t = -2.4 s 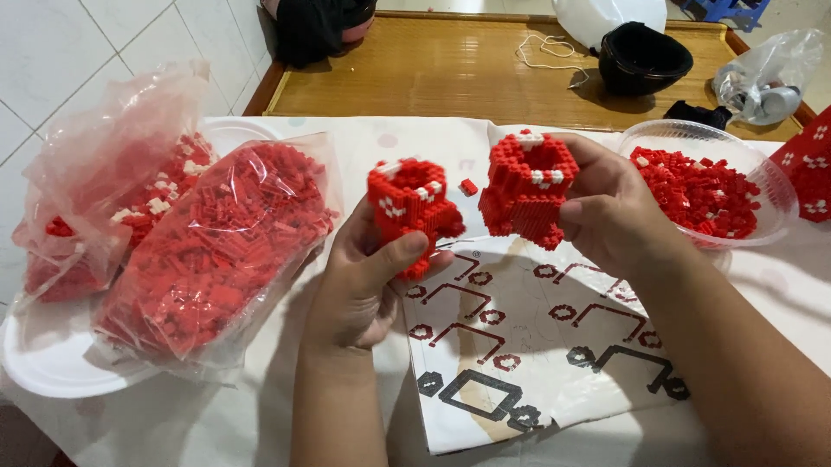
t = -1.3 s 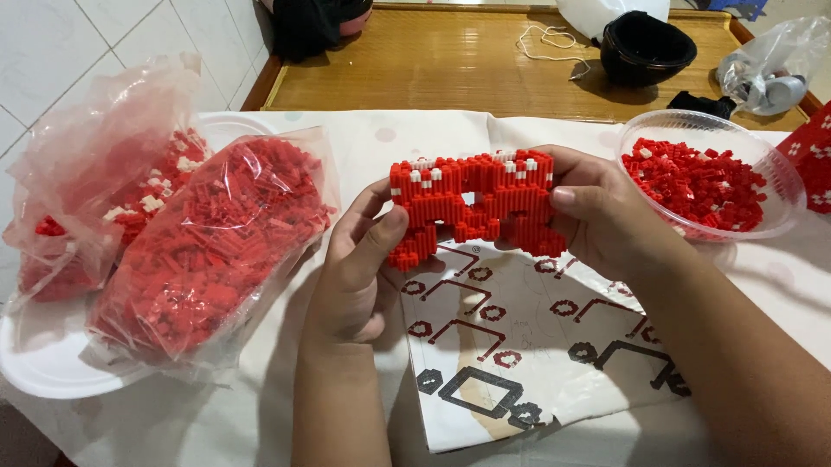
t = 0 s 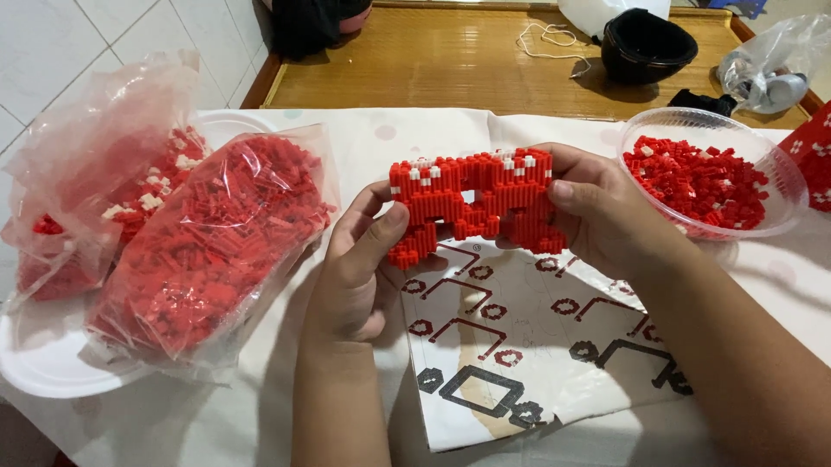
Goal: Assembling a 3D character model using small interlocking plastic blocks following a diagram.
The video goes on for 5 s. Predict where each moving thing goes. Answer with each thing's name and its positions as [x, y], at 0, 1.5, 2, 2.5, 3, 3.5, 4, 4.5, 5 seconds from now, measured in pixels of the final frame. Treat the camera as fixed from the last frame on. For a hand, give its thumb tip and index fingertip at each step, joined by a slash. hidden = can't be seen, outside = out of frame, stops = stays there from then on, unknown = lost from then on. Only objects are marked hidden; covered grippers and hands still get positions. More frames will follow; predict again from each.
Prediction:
red and white hollow block assembly: [430, 208] [429, 209] [423, 210] [412, 218] [410, 223] [411, 226] [439, 222] [441, 221] [413, 221]
red and white hollow block assembly: [518, 200] [523, 205] [527, 208] [535, 216] [547, 213] [553, 211] [554, 205] [555, 202] [531, 197]
left hand: [403, 210]/[409, 186] [400, 219]/[410, 184] [386, 217]/[417, 179] [358, 210]/[421, 182] [358, 210]/[426, 185] [360, 212]/[419, 187] [402, 231]/[432, 183] [407, 231]/[433, 185] [364, 215]/[411, 189]
right hand: [549, 193]/[507, 159] [562, 208]/[520, 169] [572, 207]/[516, 169] [585, 207]/[513, 176] [592, 188]/[496, 172] [594, 183]/[497, 177] [589, 173]/[497, 173] [590, 171]/[503, 172] [579, 179]/[505, 149]

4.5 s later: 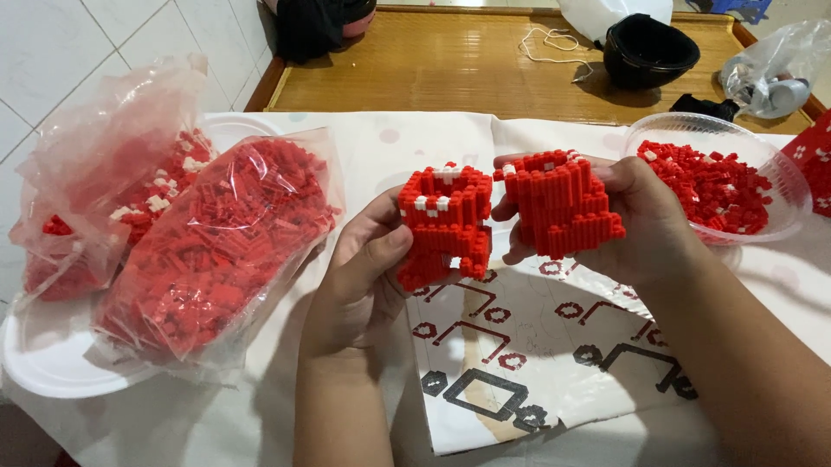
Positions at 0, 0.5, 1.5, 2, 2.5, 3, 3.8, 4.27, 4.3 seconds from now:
red and white hollow block assembly: [445, 223] [417, 223] [409, 226] [411, 226] [426, 224] [462, 238] [467, 247] stops
red and white hollow block assembly: [558, 205] [535, 200] [522, 213] [520, 207] [510, 240] [520, 229] stops
left hand: [412, 232]/[437, 187] [368, 217]/[415, 191] [361, 213]/[419, 187] [365, 210]/[420, 179] [390, 213]/[415, 163] [433, 233]/[446, 176] [440, 241]/[458, 190] stops
right hand: [593, 174]/[506, 174] [582, 182]/[508, 152] [569, 210]/[508, 154] [563, 217]/[509, 150] [503, 266]/[488, 190] [496, 230]/[503, 191] [507, 228]/[506, 206] stops

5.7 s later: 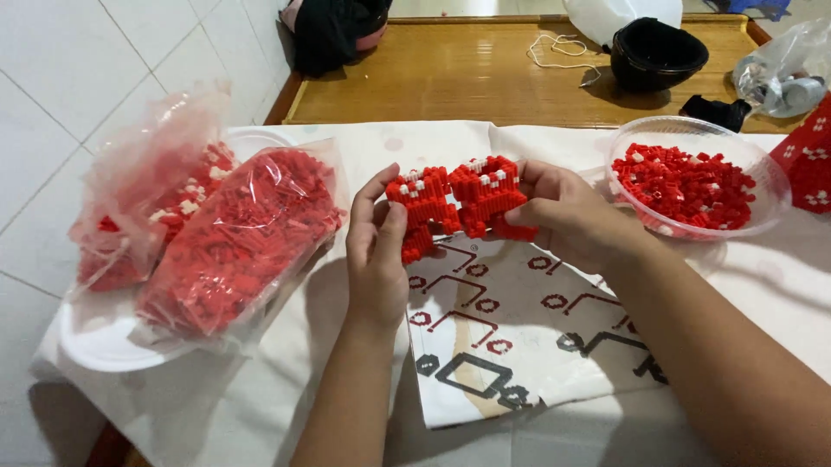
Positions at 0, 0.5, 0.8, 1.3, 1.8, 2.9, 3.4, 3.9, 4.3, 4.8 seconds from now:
red and white hollow block assembly: [421, 209] [427, 208] [442, 279] [501, 309] [506, 308] [529, 304] stops
red and white hollow block assembly: [491, 197] [514, 203] [582, 282] [640, 331] [637, 315] [613, 309] [614, 312] [616, 312] [610, 313] [607, 314]
left hand: [402, 207]/[399, 171] [405, 208]/[398, 174] [412, 270]/[425, 232] [471, 284]/[490, 245] [474, 284]/[496, 253] [506, 300]/[511, 257] [509, 301]/[513, 258] [505, 299]/[507, 255] [485, 298]/[509, 255] [452, 316]/[512, 254]
right hand: [507, 220]/[490, 187] [548, 205]/[511, 199] [635, 283]/[555, 269] [695, 330]/[598, 306] [687, 349]/[633, 276] [638, 351]/[633, 292] [634, 352]/[636, 296] [646, 348]/[630, 292] [634, 353]/[628, 297] [627, 353]/[625, 294]

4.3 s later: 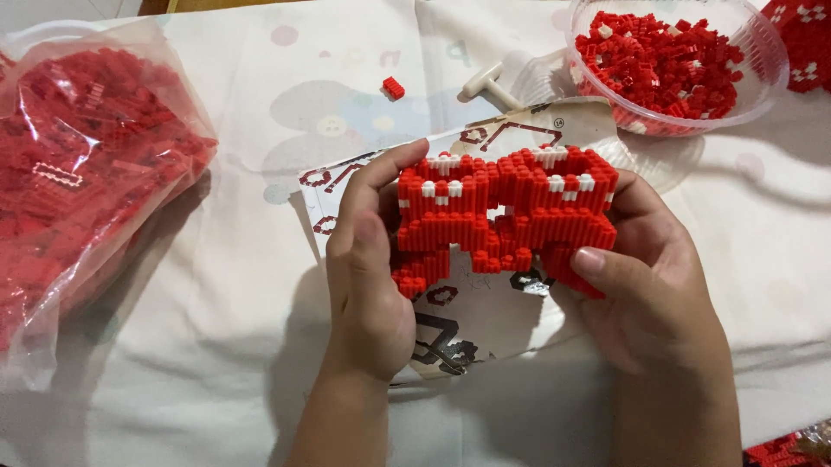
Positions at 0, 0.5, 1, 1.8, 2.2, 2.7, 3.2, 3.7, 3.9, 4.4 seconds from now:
red and white hollow block assembly: [445, 218] [441, 217] [396, 211] [328, 196] [375, 209] [430, 221] [452, 228] [444, 223] [446, 205] [434, 195]
red and white hollow block assembly: [556, 214] [553, 215] [600, 199] [632, 185] [596, 196] [541, 210] [585, 210] [572, 210] [559, 199] [544, 192]
left hand: [367, 209]/[423, 150] [307, 240]/[426, 150] [239, 233]/[368, 143] [267, 184]/[295, 135] [249, 217]/[339, 143] [402, 237]/[392, 158] [463, 286]/[425, 171] [440, 282]/[412, 168] [436, 245]/[392, 138] [372, 224]/[388, 122]
right hand: [582, 259]/[579, 192] [576, 259]/[576, 189] [651, 227]/[588, 167] [695, 199]/[631, 166] [650, 219]/[585, 170] [569, 269]/[568, 182] [576, 263]/[602, 169] [562, 261]/[596, 174] [564, 261]/[579, 168] [581, 234]/[559, 176]

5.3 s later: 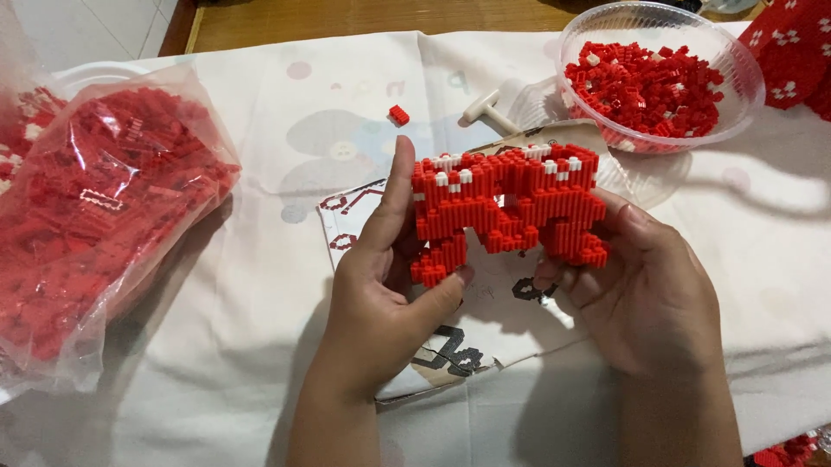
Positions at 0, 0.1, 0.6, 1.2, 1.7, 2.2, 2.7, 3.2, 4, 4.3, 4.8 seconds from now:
red and white hollow block assembly: [456, 214] [456, 214] [454, 213] [458, 214] [421, 211] [390, 201] stops
red and white hollow block assembly: [557, 202] [556, 202] [553, 202] [557, 210] [550, 208] [546, 216] [529, 248] [519, 251] [512, 267] [503, 272] [510, 282]
left hand: [468, 274]/[401, 144] [468, 273]/[399, 144] [462, 274]/[401, 142] [472, 268]/[429, 158] [448, 239]/[409, 178] [406, 225]/[353, 171] [540, 328]/[485, 203] [531, 309]/[493, 206] [521, 315]/[513, 241] [519, 309]/[507, 247] [544, 327]/[522, 257]
right hand: [623, 220]/[567, 195] [616, 216]/[567, 193] [608, 223]/[559, 190] [608, 222]/[573, 201] [601, 232]/[609, 214] [596, 246]/[601, 253] [582, 289]/[574, 284] [552, 289]/[520, 266] [559, 280]/[540, 212] [544, 283]/[532, 216] [548, 288]/[529, 244]

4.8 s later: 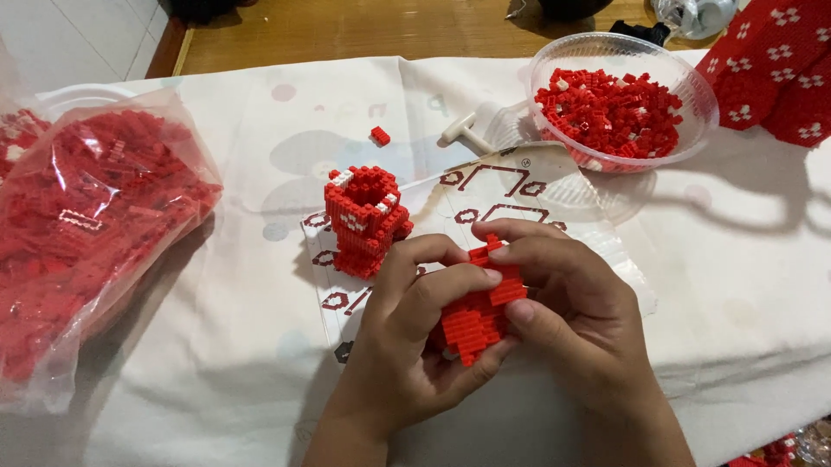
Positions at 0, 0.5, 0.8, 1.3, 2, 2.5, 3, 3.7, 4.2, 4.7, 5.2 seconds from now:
red and white hollow block assembly: [479, 298] [465, 286] [454, 289] [463, 311] [461, 316] [454, 282] [464, 287] [467, 299] [465, 293] [459, 287] [439, 287]
left hand: [512, 341]/[489, 274] [470, 327]/[460, 232] [473, 311]/[469, 251] [490, 330]/[489, 280] [479, 340]/[489, 287] [476, 297]/[460, 231] [501, 309]/[472, 245] [507, 316]/[480, 284] [507, 313]/[473, 272] [438, 380]/[352, 232] [475, 315]/[413, 230]
right hand: [516, 304]/[497, 261] [509, 315]/[505, 273] [495, 317]/[485, 275] [500, 346]/[492, 315] [484, 354]/[488, 338] [499, 299]/[475, 228] [506, 295]/[483, 223] [507, 304]/[483, 239] [503, 298]/[480, 230] [511, 309]/[502, 220] [499, 325]/[487, 236]

